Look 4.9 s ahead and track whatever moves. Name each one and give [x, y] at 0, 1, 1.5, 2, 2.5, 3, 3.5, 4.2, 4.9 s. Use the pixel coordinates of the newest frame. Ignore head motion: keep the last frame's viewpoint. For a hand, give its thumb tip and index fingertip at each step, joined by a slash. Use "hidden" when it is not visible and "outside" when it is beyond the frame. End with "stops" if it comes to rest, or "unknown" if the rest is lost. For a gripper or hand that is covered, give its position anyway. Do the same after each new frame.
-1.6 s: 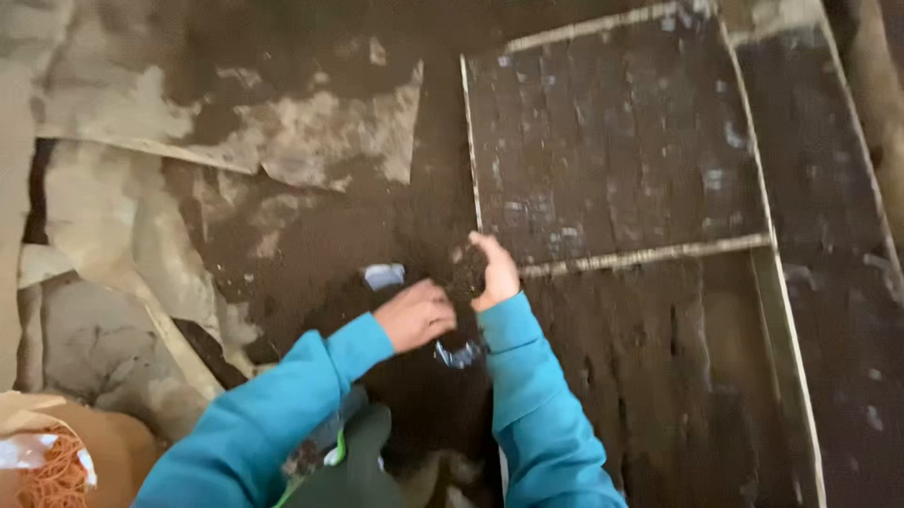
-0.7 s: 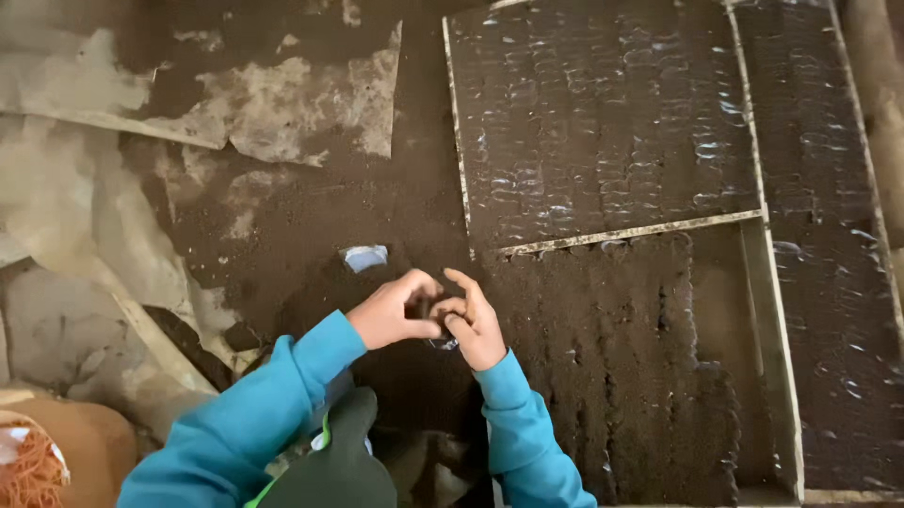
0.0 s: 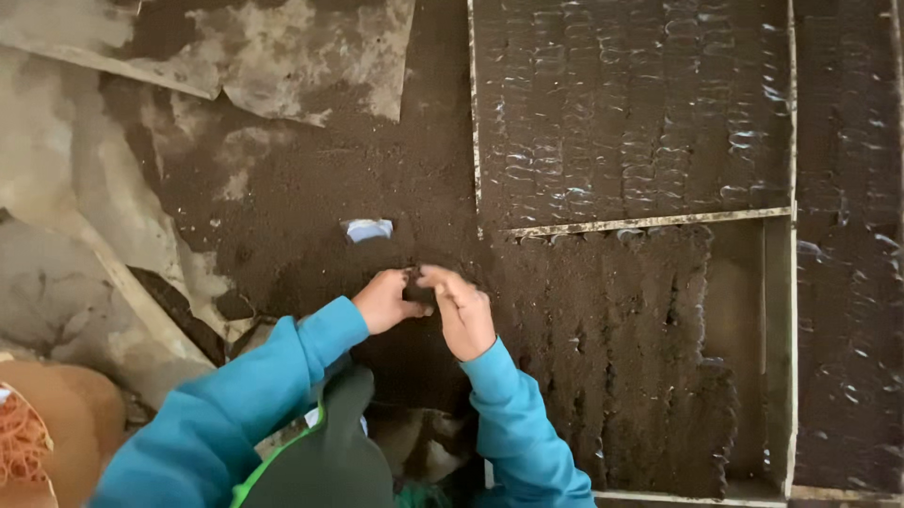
small clear plastic seedling bag: [420, 289] [734, 331] hidden hidden hidden hidden hidden hidden hidden
small clear plastic seedling bag: hidden hidden hidden [457, 311] [455, 296] [396, 280] [413, 285] [437, 293] [430, 300]
left hand: [434, 302]/[436, 293] [441, 313]/[459, 270] [436, 302]/[448, 274] [445, 320]/[451, 280] [445, 316]/[441, 290] [384, 278]/[379, 276] [439, 297]/[435, 295] [442, 279]/[444, 284] [436, 287]/[439, 282]
right hand: [441, 283]/[423, 273] [736, 318]/[730, 310] [603, 350]/[612, 334] [448, 316]/[445, 306] [440, 308]/[435, 309] [436, 197]/[444, 163] [427, 177]/[438, 187] [446, 200]/[434, 216] [429, 212]/[433, 214]

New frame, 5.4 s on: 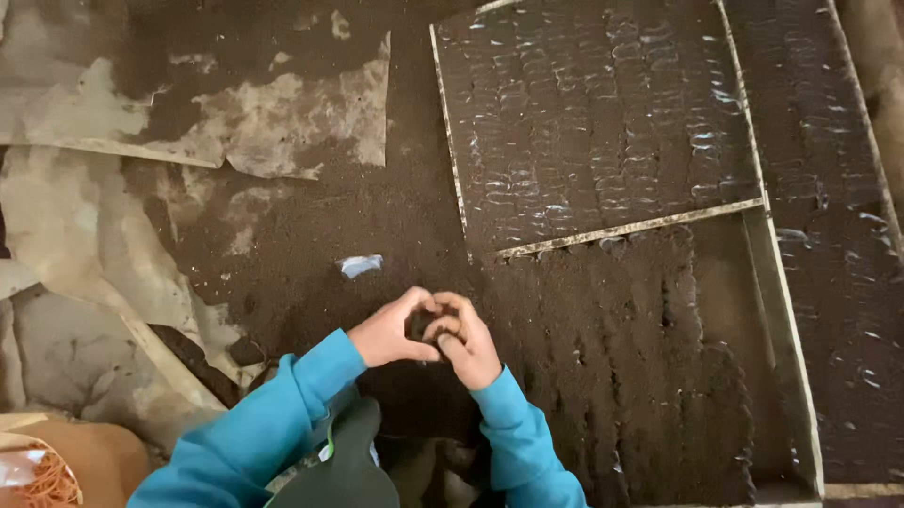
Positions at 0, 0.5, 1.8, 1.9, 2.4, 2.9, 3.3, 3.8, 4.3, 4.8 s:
small clear plastic seedling bag: [422, 326] [421, 333] [714, 350] hidden hidden hidden hidden hidden hidden hidden
small clear plastic seedling bag: hidden hidden hidden hidden [381, 269] [384, 295] [388, 318] [404, 310] [418, 304] [430, 298]
left hand: [441, 361]/[437, 311] [428, 354]/[426, 331] [363, 268]/[354, 264] [358, 272]/[349, 273] [369, 279]/[374, 274] [388, 310]/[396, 303] [381, 306]/[383, 307] [424, 301]/[425, 303] [423, 308]/[424, 304] [424, 311]/[419, 309]
right hand: [446, 338]/[440, 297] [432, 312]/[446, 294] [728, 353]/[710, 330] [709, 358]/[705, 330] [439, 239]/[434, 215] [250, 172]/[247, 115] [394, 191]/[388, 188] [429, 204]/[442, 217] [425, 253]/[433, 257] [451, 279]/[440, 266]

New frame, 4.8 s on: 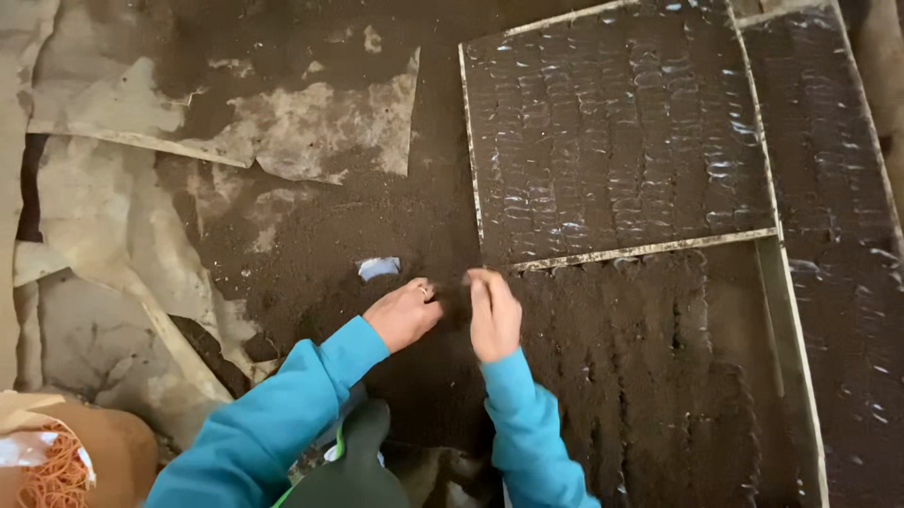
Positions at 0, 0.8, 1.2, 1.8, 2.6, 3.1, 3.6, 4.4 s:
small clear plastic seedling bag: [448, 303] [432, 337] [427, 337] [597, 351] hidden hidden hidden hidden
small clear plastic seedling bag: hidden hidden hidden hidden [396, 269] hidden hidden [428, 340]
left hand: [441, 315]/[436, 314] [437, 355]/[434, 339] [439, 352]/[428, 349] [404, 298]/[409, 265] [383, 268]/[379, 275] [452, 311]/[451, 314] [439, 323]/[437, 317] [437, 361]/[432, 334]
right hand: [471, 285]/[460, 272] [440, 317]/[450, 306] [440, 303]/[436, 300] [613, 352]/[612, 330] [526, 259]/[519, 221] [460, 232]/[460, 235] [451, 243]/[441, 248] [423, 349]/[429, 344]

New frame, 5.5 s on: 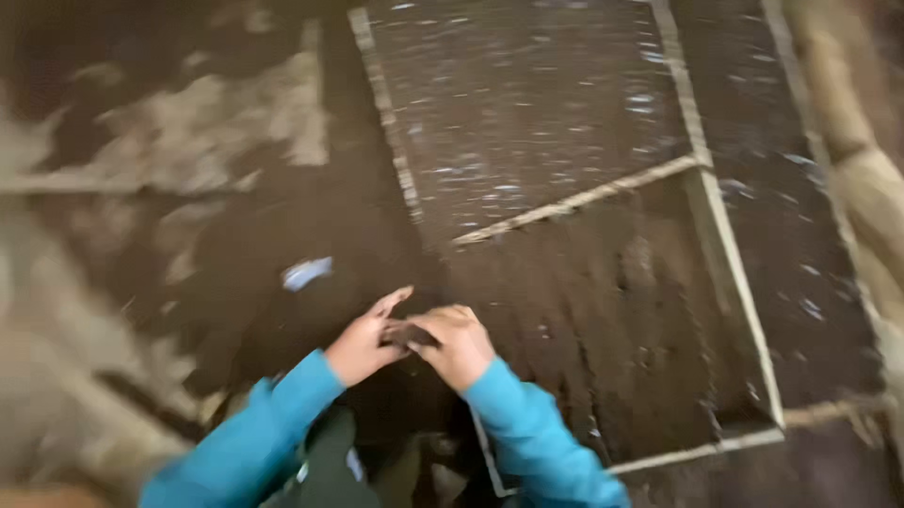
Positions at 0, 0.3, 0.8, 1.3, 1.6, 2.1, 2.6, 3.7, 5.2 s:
small clear plastic seedling bag: [411, 334] [688, 271] hidden hidden hidden hidden hidden hidden hidden
small clear plastic seedling bag: hidden hidden [312, 260] [386, 305] [386, 304] [383, 334] [380, 329] [364, 328] hidden
left hand: [398, 341]/[405, 290] [310, 279]/[306, 264] [302, 264]/[295, 265] [379, 305]/[381, 307] [387, 320]/[381, 318] [381, 307]/[379, 312] [393, 302]/[394, 302] [383, 349]/[370, 322] [356, 306]/[362, 282]
right hand: [423, 341]/[416, 315] [687, 278]/[678, 256] [586, 248]/[584, 226] [353, 224]/[364, 224] [392, 232]/[416, 225] [359, 240]/[377, 240] [403, 243]/[388, 223] [388, 302]/[382, 266] [434, 328]/[428, 306]

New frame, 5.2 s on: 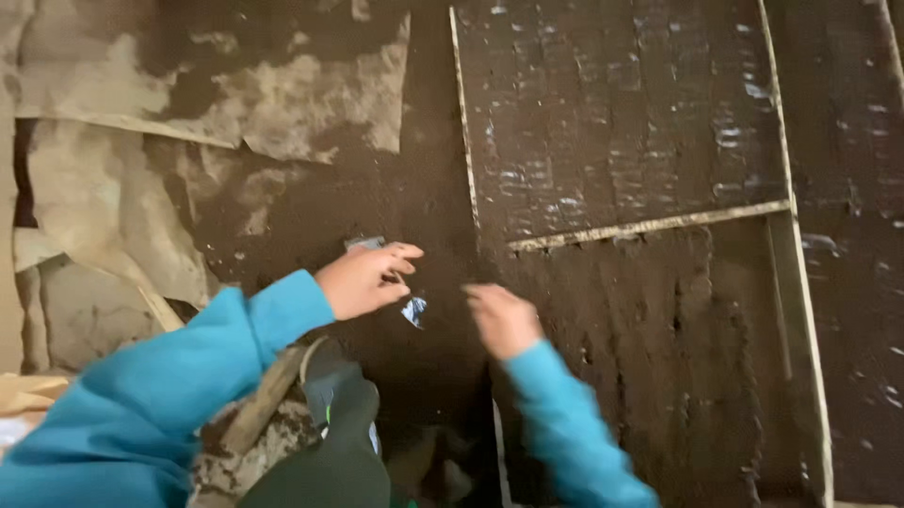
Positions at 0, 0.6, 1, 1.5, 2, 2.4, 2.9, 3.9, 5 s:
small clear plastic seedling bag: [414, 310] [422, 318] [392, 308] [425, 294] [426, 307] [428, 316] [430, 328] [419, 318] [725, 303]
left hand: [406, 286]/[415, 264] [428, 308]/[418, 311] [396, 294]/[385, 303] [418, 283]/[420, 286] [434, 304]/[430, 302] [434, 321]/[430, 318] [437, 354]/[439, 326] [430, 336]/[426, 322] [376, 262]/[363, 258]
right hand: [474, 322]/[472, 299] [426, 315]/[429, 322] [406, 303]/[411, 311] [407, 191]/[415, 202] [480, 303]/[478, 286] [479, 267]/[466, 263] [451, 342]/[454, 294] [431, 282]/[440, 279] [724, 311]/[724, 285]

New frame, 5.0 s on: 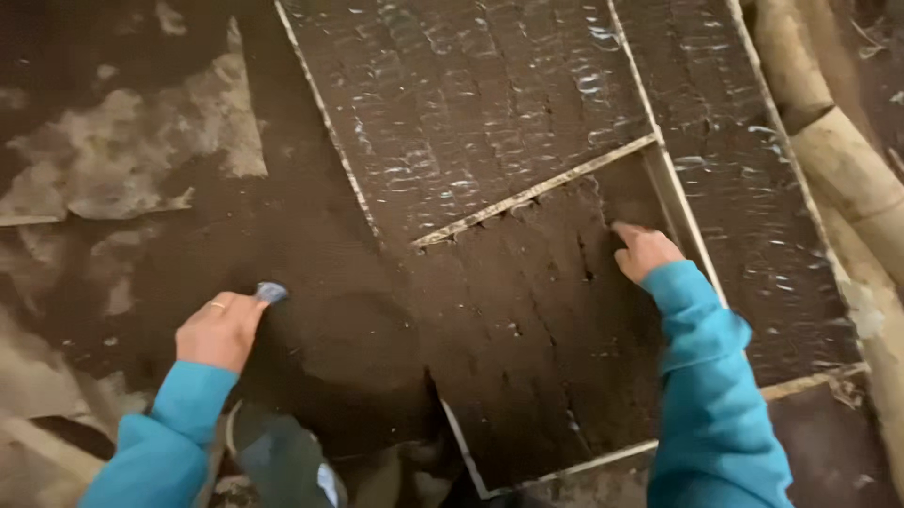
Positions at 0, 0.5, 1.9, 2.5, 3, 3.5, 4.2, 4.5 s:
small clear plastic seedling bag: hidden [251, 297] [316, 341] [328, 331] [338, 324] [332, 352] [339, 352] [340, 352]
left hand: [266, 308]/[249, 307] [236, 298]/[234, 304] [302, 323]/[311, 322] [351, 332]/[348, 332] [335, 334]/[339, 328] [357, 370]/[349, 336] [357, 369]/[346, 366] [356, 370]/[356, 355]
right hand: [622, 251]/[618, 226] [349, 243]/[322, 203] [322, 335]/[339, 342] [347, 240]/[344, 244] [317, 254]/[326, 246] [362, 358]/[347, 324] [356, 342]/[340, 325] [362, 305]/[373, 288]

